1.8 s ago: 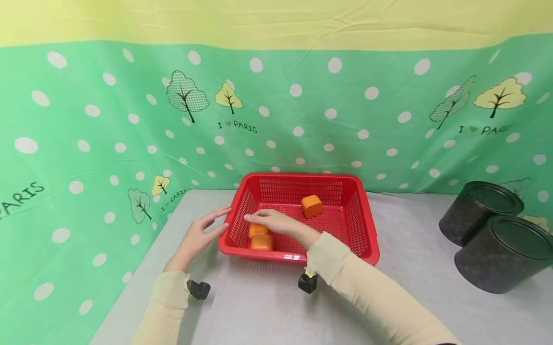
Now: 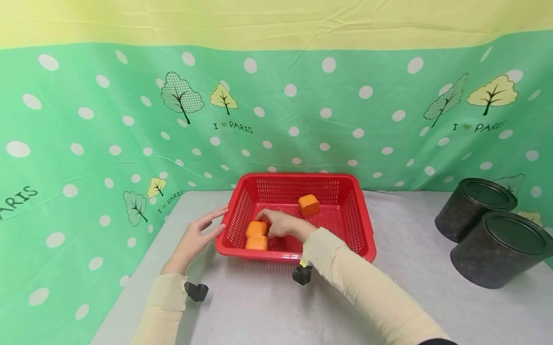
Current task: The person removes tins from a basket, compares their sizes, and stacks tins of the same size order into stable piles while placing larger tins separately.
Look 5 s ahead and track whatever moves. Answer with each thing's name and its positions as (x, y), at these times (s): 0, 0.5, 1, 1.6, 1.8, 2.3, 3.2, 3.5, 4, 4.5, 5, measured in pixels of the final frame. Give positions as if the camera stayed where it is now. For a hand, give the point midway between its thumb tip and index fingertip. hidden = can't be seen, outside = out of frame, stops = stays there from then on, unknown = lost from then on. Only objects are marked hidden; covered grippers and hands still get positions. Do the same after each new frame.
small orange tin: (257, 229) (264, 229) (263, 221) (248, 210) (250, 211) (290, 201) (392, 195) (401, 204) (404, 217) (405, 228) (404, 229)
right hand: (258, 230) (262, 232) (261, 223) (246, 211) (249, 211) (289, 202) (396, 194) (408, 204) (408, 219) (408, 227) (407, 229)

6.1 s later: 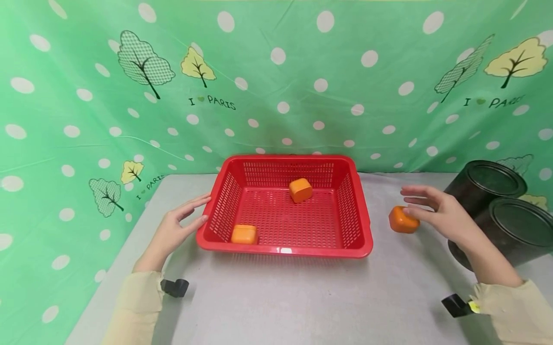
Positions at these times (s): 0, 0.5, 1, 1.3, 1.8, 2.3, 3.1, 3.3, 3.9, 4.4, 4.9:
small orange tin: (404, 219) (404, 219) (404, 219) (404, 219) (404, 219) (413, 215) (410, 218) (410, 220) (415, 223) stops
right hand: (403, 200) (391, 196) (385, 193) (398, 195) (404, 215) (412, 212) (408, 217) (407, 219) (403, 204) (384, 192) (345, 186)

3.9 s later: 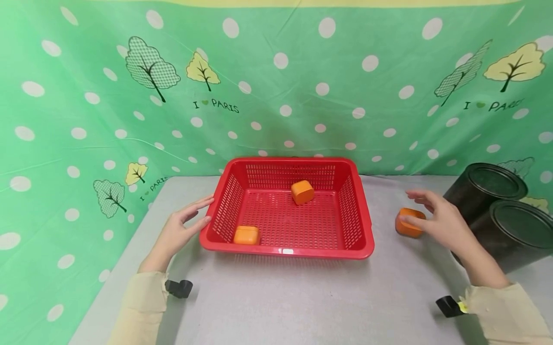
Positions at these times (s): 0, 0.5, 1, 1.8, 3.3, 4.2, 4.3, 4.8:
right hand: (404, 206) (385, 194) (346, 188) (258, 202) (242, 237) stops

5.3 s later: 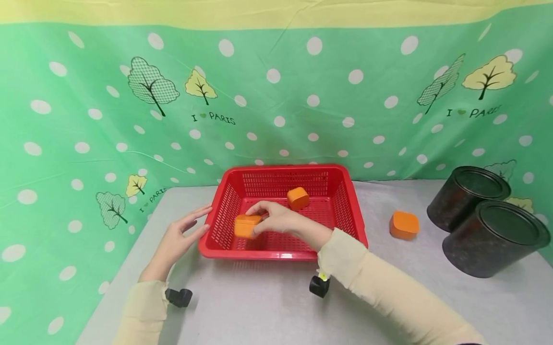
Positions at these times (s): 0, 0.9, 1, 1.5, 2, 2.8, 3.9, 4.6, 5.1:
small orange tin: (247, 226) (295, 210) (301, 208) (337, 201) (368, 201) (398, 209) (408, 218) stops
right hand: (245, 227) (297, 208) (303, 207) (342, 199) (374, 199) (400, 207) (417, 216) (417, 208) (421, 203)

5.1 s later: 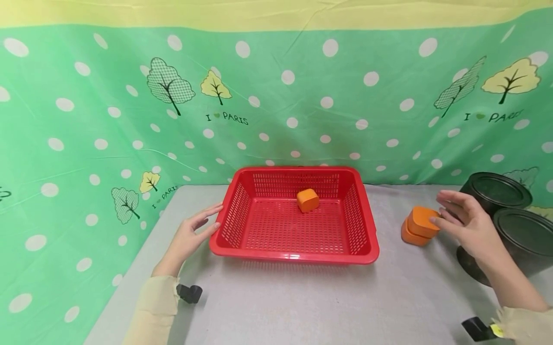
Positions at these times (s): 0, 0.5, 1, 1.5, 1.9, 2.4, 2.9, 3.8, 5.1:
small orange tin: (308, 200) (308, 200) (308, 200) (308, 200) (308, 200) (308, 200) (308, 200) (299, 205) (290, 209)
right hand: (436, 208) (420, 202) (405, 195) (387, 186) (366, 176) (324, 160) (301, 160) (292, 200) (282, 204)

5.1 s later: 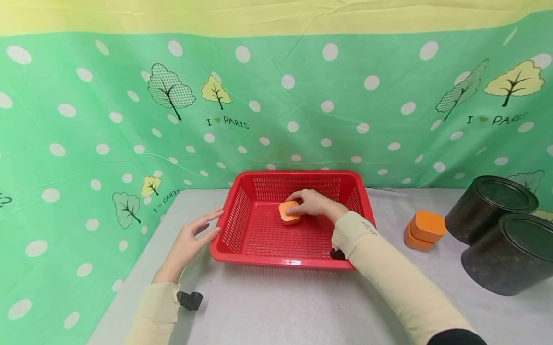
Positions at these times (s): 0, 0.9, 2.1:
small orange tin: (290, 213) (289, 202) (433, 214)
right hand: (283, 208) (287, 201) (434, 213)

